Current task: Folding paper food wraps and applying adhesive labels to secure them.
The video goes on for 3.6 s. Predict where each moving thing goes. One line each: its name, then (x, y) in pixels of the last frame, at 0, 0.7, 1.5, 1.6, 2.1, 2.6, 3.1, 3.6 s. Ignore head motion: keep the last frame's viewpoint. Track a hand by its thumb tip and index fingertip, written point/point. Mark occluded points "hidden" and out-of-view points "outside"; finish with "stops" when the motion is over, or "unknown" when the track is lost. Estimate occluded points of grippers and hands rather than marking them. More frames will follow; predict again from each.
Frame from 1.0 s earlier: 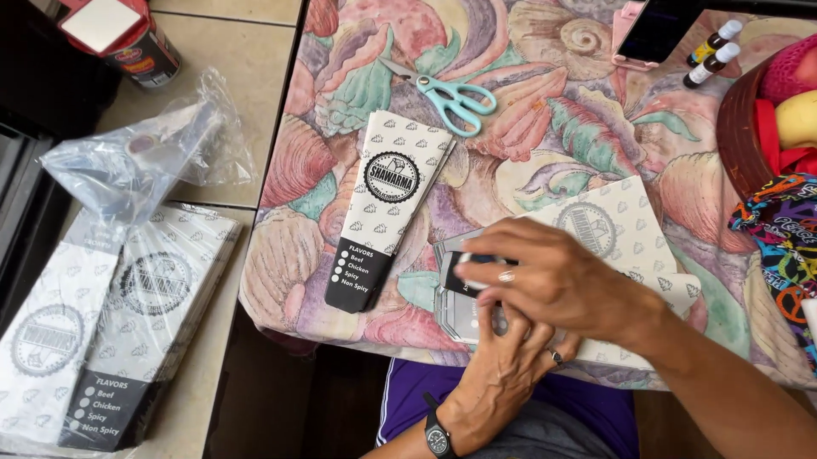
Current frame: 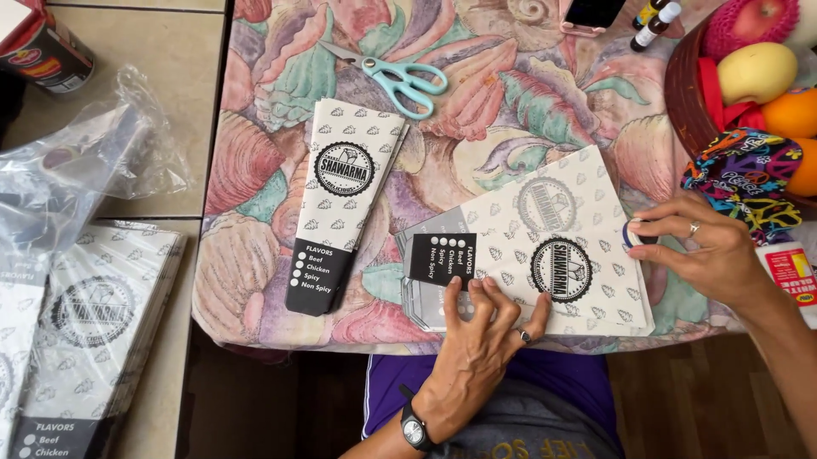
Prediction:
folded black and white shawarma wrap: (534, 272) (536, 266) (533, 272) (530, 271) (533, 270) (534, 269) (338, 166) (335, 181)
small round jar with dark lid: (638, 235) (557, 225) (608, 264) (551, 240) (542, 234) (662, 247) stops
left hand: (489, 325)/(545, 295) (491, 318)/(548, 290) (488, 323)/(550, 296) (482, 323)/(549, 295) (538, 341)/(547, 294) (498, 300)/(555, 285) (296, 204)/(305, 199) (351, 239)/(312, 201)
right hand: (624, 256)/(630, 230) (550, 245)/(547, 224) (587, 285)/(586, 260) (532, 266)/(527, 243) (524, 255)/(520, 233) (646, 249)/(663, 231) stops

